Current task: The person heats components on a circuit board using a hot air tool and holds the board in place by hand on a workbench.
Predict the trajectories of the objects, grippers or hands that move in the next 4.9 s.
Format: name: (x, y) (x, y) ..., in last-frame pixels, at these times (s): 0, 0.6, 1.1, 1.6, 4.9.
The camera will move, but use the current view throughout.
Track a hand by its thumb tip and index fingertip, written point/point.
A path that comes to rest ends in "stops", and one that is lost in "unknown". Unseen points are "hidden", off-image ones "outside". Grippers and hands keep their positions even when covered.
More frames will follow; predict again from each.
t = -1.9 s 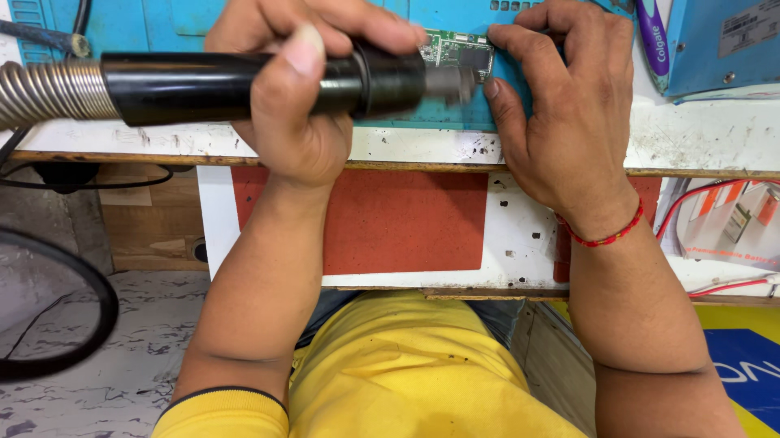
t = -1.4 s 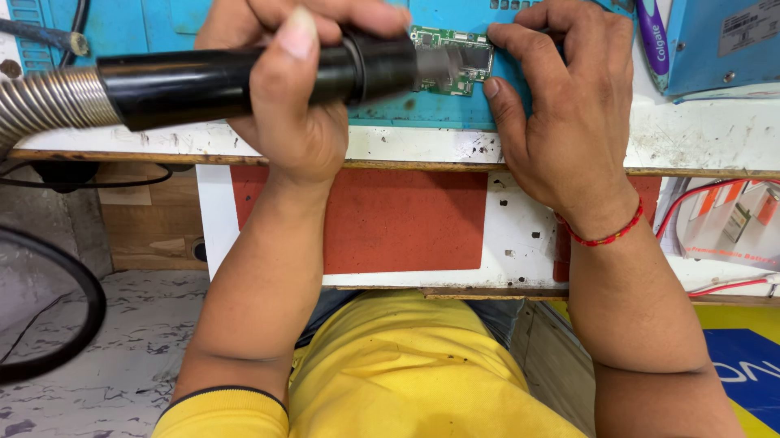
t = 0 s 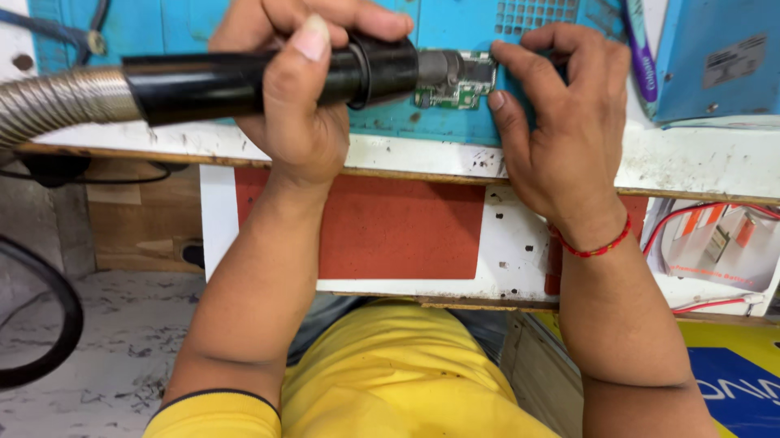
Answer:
left hand: (314, 41)/(329, 40) (323, 46)/(341, 40) (333, 50)/(370, 45) (331, 47)/(346, 39) unknown
right hand: (504, 97)/(501, 55) (505, 106)/(502, 62) (507, 106)/(499, 59) (508, 105)/(504, 60) (526, 110)/(524, 85)

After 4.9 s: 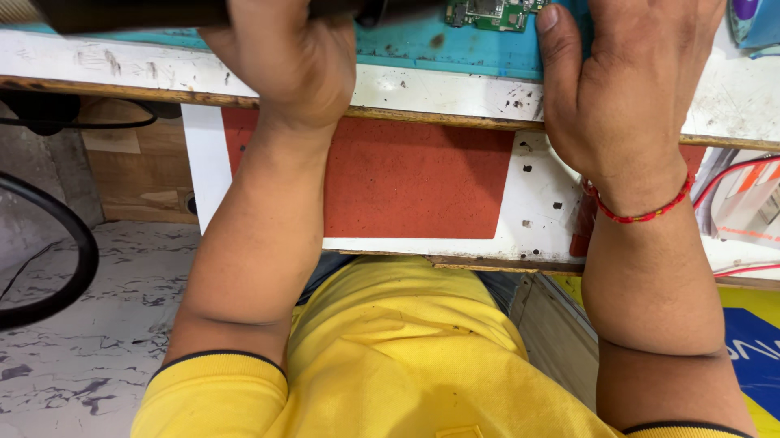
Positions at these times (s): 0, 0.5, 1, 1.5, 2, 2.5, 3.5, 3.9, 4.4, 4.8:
right hand: (572, 46)/(574, 11) (572, 46)/(574, 3) (565, 45)/outside (549, 28)/outside (549, 30)/outside (551, 33)/outside stops

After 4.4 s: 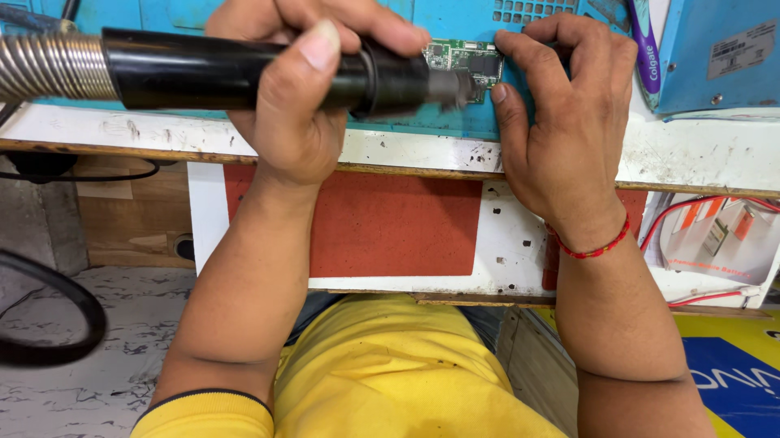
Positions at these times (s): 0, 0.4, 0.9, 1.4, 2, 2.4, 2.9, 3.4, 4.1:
left hand: (309, 34)/(330, 39) (308, 29)/(328, 22) (313, 25)/(329, 25) (318, 40)/(334, 32) (320, 32)/(339, 33) (320, 35)/(336, 28) (320, 32)/(338, 31) (316, 30)/(339, 34) (297, 20)/(326, 24)

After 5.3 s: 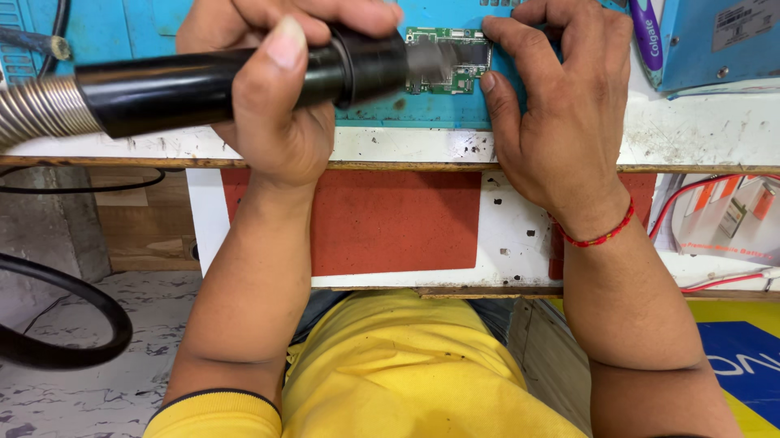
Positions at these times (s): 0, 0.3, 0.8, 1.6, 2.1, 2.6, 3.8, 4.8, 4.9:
left hand: (277, 35)/(301, 26) (277, 37)/(301, 28) (272, 33)/(299, 30) (274, 22)/(291, 16) (247, 18)/(276, 14) (265, 18)/(296, 24) (287, 34)/(316, 39) (302, 43)/(322, 33) (301, 36)/(325, 35)

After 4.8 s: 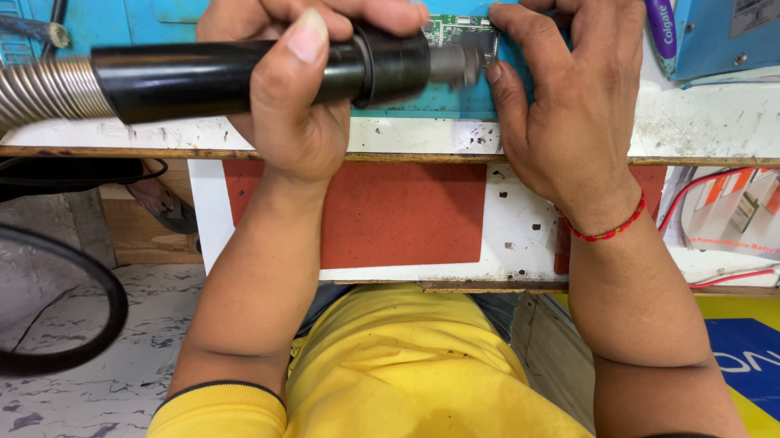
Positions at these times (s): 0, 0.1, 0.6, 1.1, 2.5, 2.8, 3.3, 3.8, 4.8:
left hand: (302, 28)/(323, 18) (300, 21)/(326, 21) (283, 14)/(310, 7) (279, 15)/(311, 12) (297, 17)/(320, 16) (299, 29)/(322, 27) (302, 24)/(319, 20) (296, 18)/(315, 10) (290, 27)/(310, 24)

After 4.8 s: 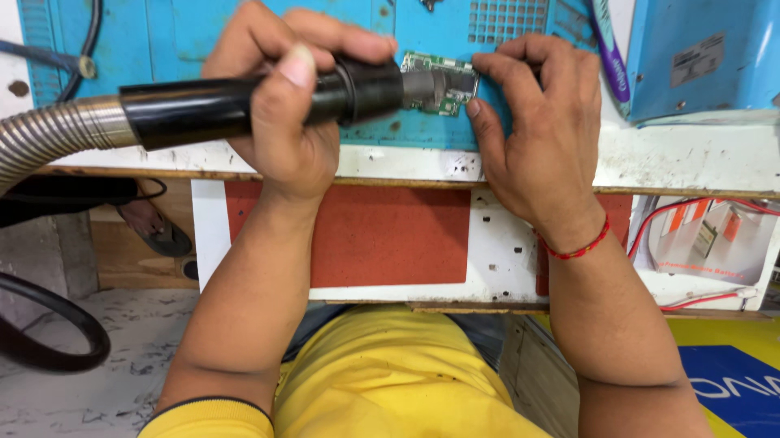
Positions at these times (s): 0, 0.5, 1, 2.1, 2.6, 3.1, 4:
left hand: (294, 63)/(310, 60) (299, 65)/(312, 62) (307, 72)/(320, 76) (296, 52)/(315, 63) (320, 71)/(356, 66) (304, 66)/(311, 65) (315, 64)/(319, 55)

